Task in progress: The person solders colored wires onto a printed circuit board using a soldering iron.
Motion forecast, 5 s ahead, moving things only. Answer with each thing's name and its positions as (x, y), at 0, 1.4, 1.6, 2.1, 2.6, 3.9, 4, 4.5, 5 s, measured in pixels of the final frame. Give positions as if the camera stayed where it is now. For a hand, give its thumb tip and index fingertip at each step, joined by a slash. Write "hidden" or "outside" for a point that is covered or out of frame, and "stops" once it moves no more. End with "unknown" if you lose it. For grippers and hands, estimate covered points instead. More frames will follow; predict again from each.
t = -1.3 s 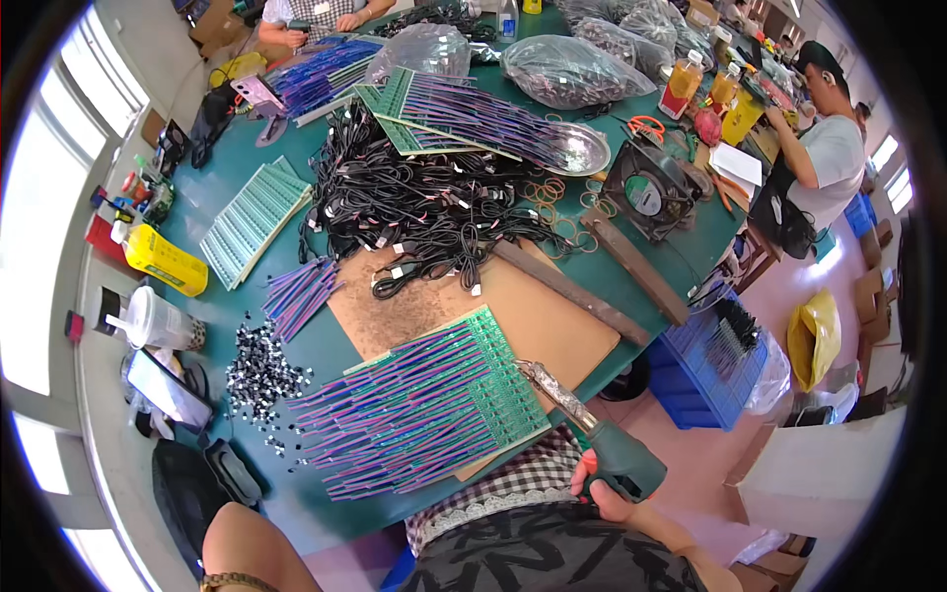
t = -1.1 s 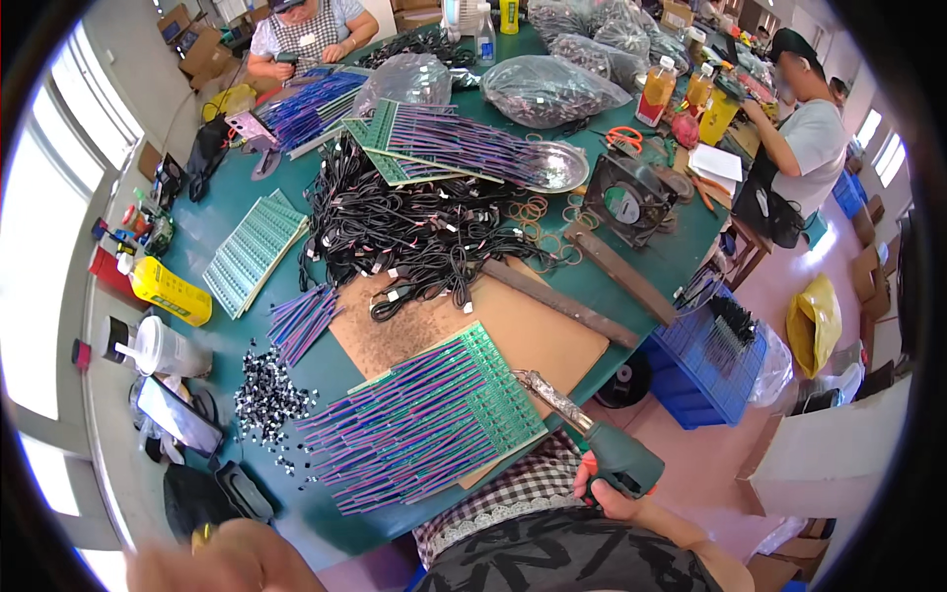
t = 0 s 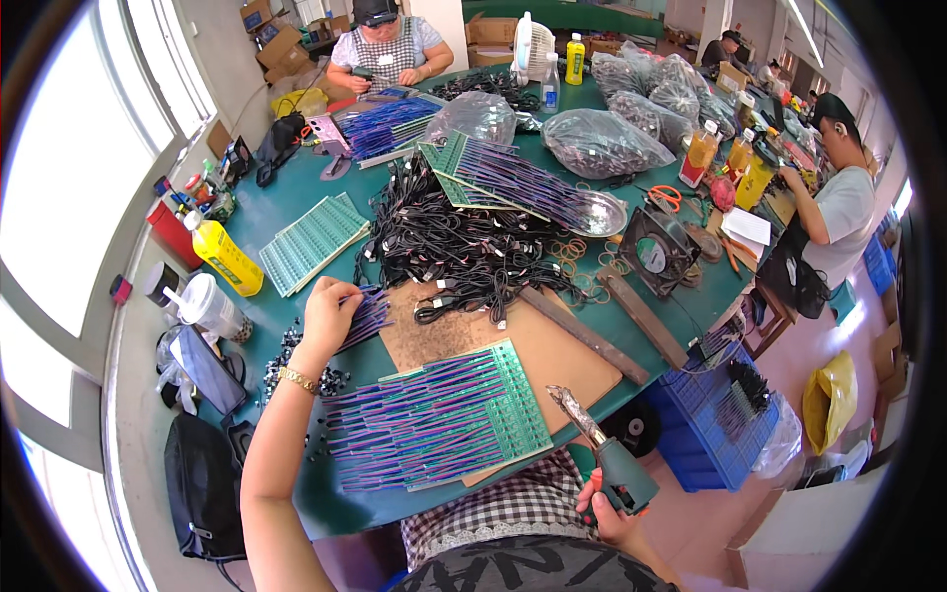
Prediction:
soldering iron with dark green handle: (605, 448) (585, 487) (583, 487) (583, 488) (586, 489) (583, 495) (592, 489) (607, 471) (606, 467)
short blue and pink wire pair: (360, 297) (487, 410) (486, 410) (483, 411) (483, 409) (480, 410) (478, 411) (487, 412) hidden
left hand: (357, 302)/(354, 296) (491, 412)/(493, 405) (489, 410)/(492, 405) (490, 411)/(493, 404) (490, 409)/(493, 403) (489, 410)/(493, 404) (488, 410)/(493, 404) (496, 413)/(500, 404) (341, 322)/(338, 317)
right hand: (594, 496)/(595, 472) (574, 520)/(577, 513) (571, 522)/(574, 512) (573, 520)/(577, 512) (571, 525)/(578, 517) (576, 525)/(579, 506) (575, 520)/(578, 511) (589, 517)/(584, 507) (592, 510)/(587, 503)

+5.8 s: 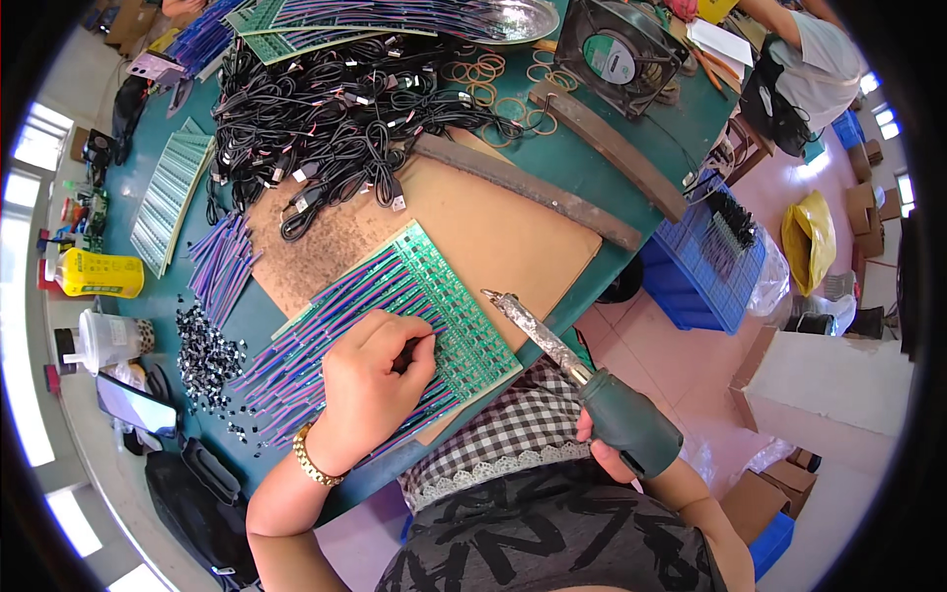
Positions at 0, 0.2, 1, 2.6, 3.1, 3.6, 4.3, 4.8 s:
soldering iron with dark green handle: (593, 385) (582, 391) (580, 400) (572, 407) (592, 392) (602, 374) (589, 388) (575, 408)
short blue and pink wire pair: (414, 345) (415, 345) (417, 347) (433, 338) (430, 340) hidden hidden hidden
short blue and pink wire pair: hidden hidden hidden hidden hidden (250, 264) (432, 353) (427, 360)
left hand: (422, 338)/(421, 331) (422, 336)/(420, 332) (422, 337)/(423, 333) (427, 344)/(429, 337) (428, 347)/(430, 338) (247, 260)/(244, 251) (439, 351)/(440, 339) (433, 351)/(434, 346)
right hand: (579, 437)/(586, 423) (579, 452)/(575, 429) (570, 451)/(575, 429) (582, 453)/(574, 430) (584, 457)/(581, 433) (598, 435)/(590, 411) (592, 434)/(591, 427) (577, 449)/(574, 433)

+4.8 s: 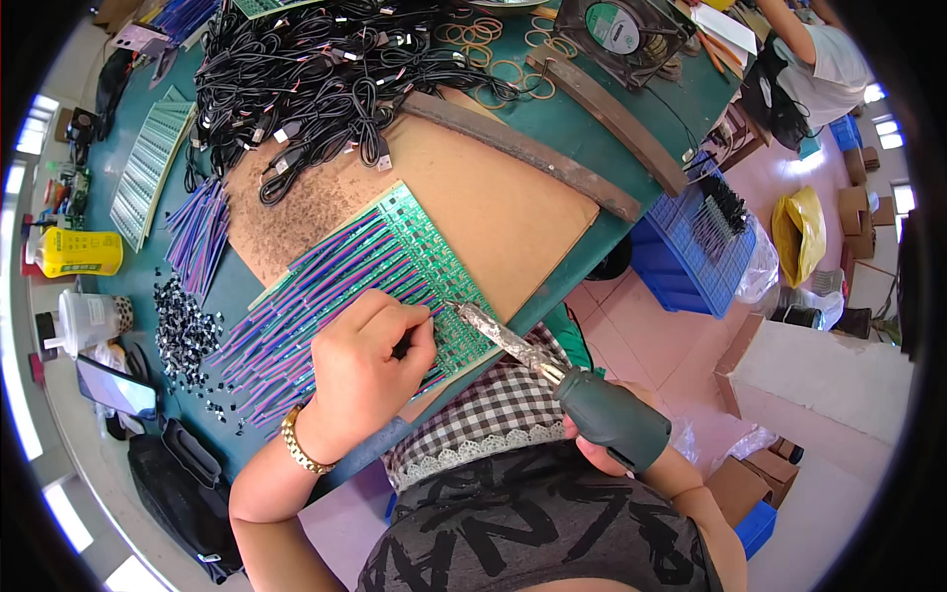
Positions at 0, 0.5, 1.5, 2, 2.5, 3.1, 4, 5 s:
soldering iron with dark green handle: (568, 385) (569, 389) (570, 393) (567, 389) (601, 374) (581, 364) (579, 381) (581, 385)
right hand: (569, 429)/(567, 411) (562, 442)/(565, 407) (567, 441)/(569, 407) (569, 433)/(569, 409) (597, 438)/(578, 403) (593, 426)/(574, 408) (574, 436)/(568, 428) (571, 433)/(570, 416)

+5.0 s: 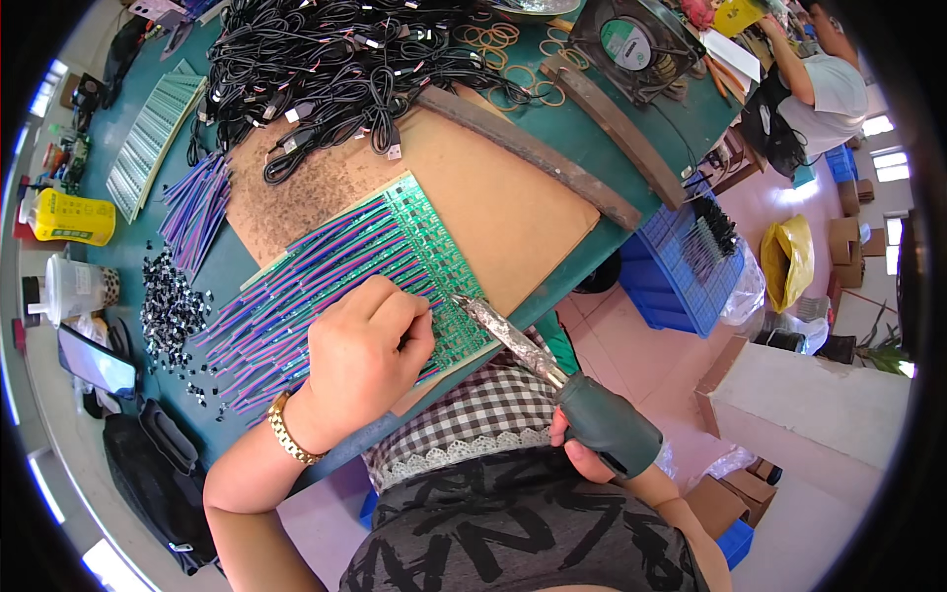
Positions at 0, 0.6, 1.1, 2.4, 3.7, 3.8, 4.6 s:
soldering iron with dark green handle: (570, 389) (570, 388) (576, 389) (587, 352) (563, 389) (563, 390) (561, 399)
short blue and pink wire pair: hidden hidden hidden (209, 208) (418, 322) (419, 323) (425, 323)
right hand: (558, 436)/(557, 420) (556, 436)/(558, 427) (558, 430)/(559, 420) (576, 409)/(566, 382) (558, 434)/(560, 424) (558, 434)/(560, 424) (557, 440)/(554, 415)

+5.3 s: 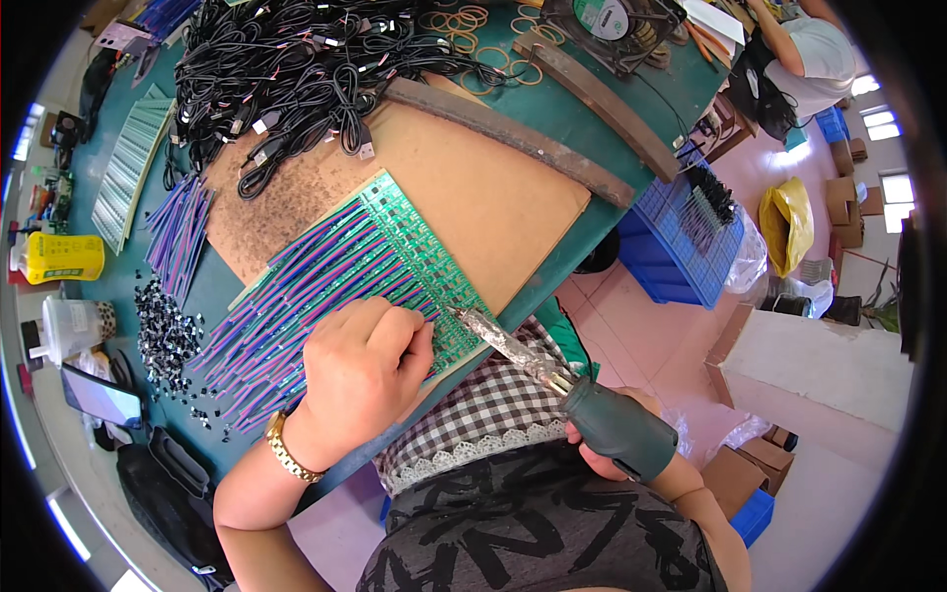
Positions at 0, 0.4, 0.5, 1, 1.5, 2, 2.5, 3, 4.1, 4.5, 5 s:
soldering iron with dark green handle: (574, 394) (567, 393) (566, 391) (575, 400) (572, 393) (577, 394) (583, 395) (596, 370) (589, 364) (587, 368) (576, 377)
short blue and pink wire pair: hidden hidden hidden hidden hidden hidden hidden hidden (191, 211) (197, 210) (390, 339)
left hand: (417, 324)/(415, 329) (416, 325)/(415, 329) (418, 325)/(416, 329) (417, 325)/(415, 329) (417, 328)/(416, 328) (414, 327)/(414, 328) (417, 328)/(417, 329) (422, 340)/(420, 334) (194, 216)/(190, 215) (193, 213)/(185, 214) (391, 331)/(390, 325)
right hand: (574, 447)/(566, 420) (566, 434)/(561, 408) (565, 427)/(561, 406) (572, 460)/(573, 408) (569, 428)/(570, 420) (580, 434)/(574, 428) (575, 432)/(573, 418) (590, 432)/(578, 407) (583, 413)/(579, 402) (584, 415)/(579, 405) (579, 418)/(573, 412)

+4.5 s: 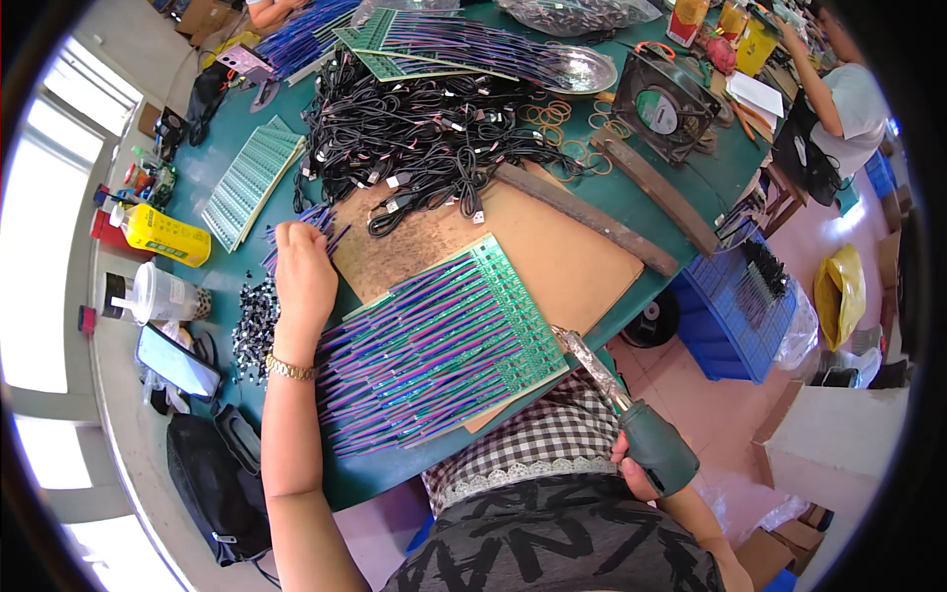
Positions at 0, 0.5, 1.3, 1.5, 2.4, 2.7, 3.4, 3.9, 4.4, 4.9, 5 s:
soldering iron with dark green handle: (632, 414) (621, 422) (603, 434) (602, 437) (615, 445) (609, 442) (619, 451) (619, 451) (615, 451) (644, 436) (659, 424)
short blue and pink wire pair: (323, 234) (480, 359) (495, 369) (497, 367) (497, 368) (499, 367) (500, 367) (501, 367) (505, 369) (515, 362) (516, 353)
left hand: (318, 235)/(311, 234) (481, 354)/(482, 348) (501, 364)/(500, 361) (500, 364)/(501, 360) (501, 366)/(502, 362) (502, 369)/(504, 363) (502, 363)/(503, 359) (503, 368)/(506, 362) stops
right hand: (624, 455)/(622, 447) (620, 458)/(615, 452) (604, 482)/(601, 451) (603, 481)/(600, 454) (605, 496)/(606, 459) (605, 489)/(604, 456) (606, 502)/(618, 460) (619, 486)/(616, 472) (622, 484)/(618, 465) (617, 478)/(623, 458) (625, 467)/(626, 456)

